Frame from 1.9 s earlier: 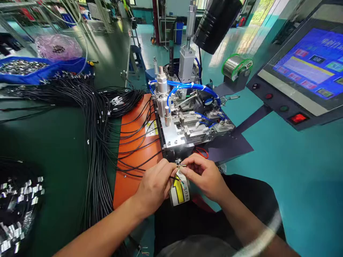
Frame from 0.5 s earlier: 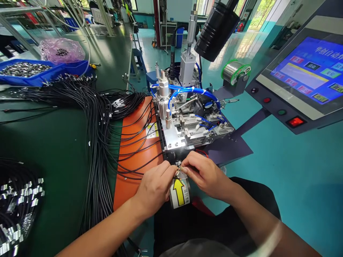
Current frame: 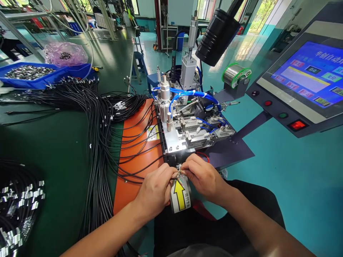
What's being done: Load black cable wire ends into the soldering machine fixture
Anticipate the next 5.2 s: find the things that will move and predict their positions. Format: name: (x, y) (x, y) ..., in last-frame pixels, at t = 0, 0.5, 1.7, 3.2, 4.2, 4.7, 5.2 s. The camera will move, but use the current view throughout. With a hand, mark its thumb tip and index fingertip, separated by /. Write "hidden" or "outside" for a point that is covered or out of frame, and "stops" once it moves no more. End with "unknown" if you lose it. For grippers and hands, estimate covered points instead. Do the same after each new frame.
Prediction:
left hand: (170, 178)/(176, 179) (170, 177)/(175, 181) (172, 176)/(180, 176) (172, 174)/(180, 172) (171, 173)/(179, 168) stops
right hand: (186, 172)/(182, 174) (185, 173)/(181, 173) (182, 172)/(183, 173) (184, 170)/(185, 167) (186, 162)/(187, 169) stops

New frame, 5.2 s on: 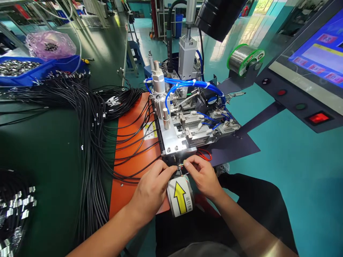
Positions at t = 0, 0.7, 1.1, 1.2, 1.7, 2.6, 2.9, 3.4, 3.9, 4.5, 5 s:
black cable with stripped wire ends: (130, 178) (129, 177) (129, 178) (128, 178) (128, 179) (128, 178) (126, 178) stops
left hand: (168, 175)/(178, 169) (167, 175)/(177, 169) (169, 175)/(177, 169) (169, 175)/(177, 169) (168, 174)/(177, 169) (168, 175)/(173, 171) (168, 175)/(173, 172) (169, 175)/(172, 173) stops
right hand: (185, 162)/(186, 168) (186, 163)/(184, 165) (186, 162)/(184, 166) (186, 162)/(184, 166) (185, 162)/(185, 167) (187, 165)/(185, 172) (183, 169)/(185, 176) (185, 168)/(186, 174) (188, 163)/(185, 165) (186, 163)/(186, 167) (185, 162)/(185, 168)

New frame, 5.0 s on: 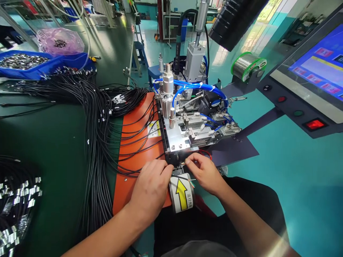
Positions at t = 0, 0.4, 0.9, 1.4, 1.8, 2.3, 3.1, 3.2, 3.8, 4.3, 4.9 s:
left hand: (168, 173)/(172, 171) (161, 184)/(171, 170) (179, 184)/(185, 176) (179, 174)/(180, 174) (178, 174)/(179, 174) (178, 174)/(178, 175) (181, 176)/(182, 179) (180, 175)/(180, 179) (179, 177)/(180, 180) (179, 176)/(179, 180) (179, 176)/(179, 177)
right hand: (187, 161)/(187, 167) (191, 171)/(187, 164) (187, 181)/(183, 180) (197, 174)/(194, 164) (195, 175)/(189, 167) (191, 168)/(191, 169) (189, 172)/(187, 175) (188, 172)/(185, 174) (186, 173)/(188, 176) (186, 171)/(187, 174) (184, 168)/(184, 171)

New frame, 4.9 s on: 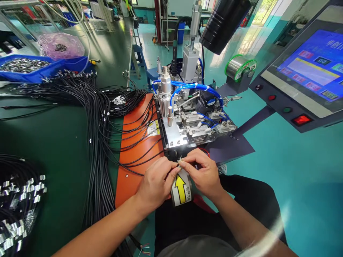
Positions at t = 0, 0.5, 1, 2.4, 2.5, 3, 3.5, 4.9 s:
left hand: (177, 170)/(178, 171) (177, 169)/(177, 170) (177, 169)/(177, 168) (178, 170)/(178, 171) (178, 170)/(178, 171) (177, 170)/(179, 172) (177, 169)/(180, 164) (169, 167)/(177, 162)
right hand: (182, 163)/(182, 165) (181, 162)/(181, 164) (181, 162)/(180, 164) (184, 168)/(185, 164) (188, 168)/(188, 164) (186, 161)/(186, 165) (186, 158)/(186, 164) (185, 157)/(185, 161)

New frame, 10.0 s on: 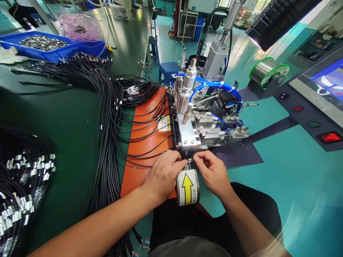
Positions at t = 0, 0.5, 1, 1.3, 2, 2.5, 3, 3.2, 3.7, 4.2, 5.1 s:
black cable with stripped wire ends: (141, 166) (141, 166) (140, 166) (139, 165) (147, 160) (147, 160) (147, 160) (147, 160) (147, 160) (147, 160) hidden
small bunch of black cables: hidden hidden hidden hidden (112, 184) (110, 192) (117, 181) (128, 175) (129, 171) (123, 189) (135, 159)
left hand: (181, 166)/(188, 163) (180, 165)/(187, 164) (177, 166)/(181, 166) (175, 165)/(178, 164) (108, 145)/(102, 139) (112, 158)/(106, 157) (119, 156)/(114, 156) (127, 172)/(127, 170) (117, 173)/(113, 182) (107, 148)/(99, 147) (177, 175)/(178, 176)
right hand: (196, 157)/(194, 161) (194, 156)/(194, 162) (195, 156)/(194, 163) (197, 156)/(195, 162) (150, 247)/(146, 228) outside (117, 195)/(117, 182) (116, 192)/(119, 187) (137, 178)/(139, 188) (126, 208)/(130, 202) (189, 175)/(184, 176)

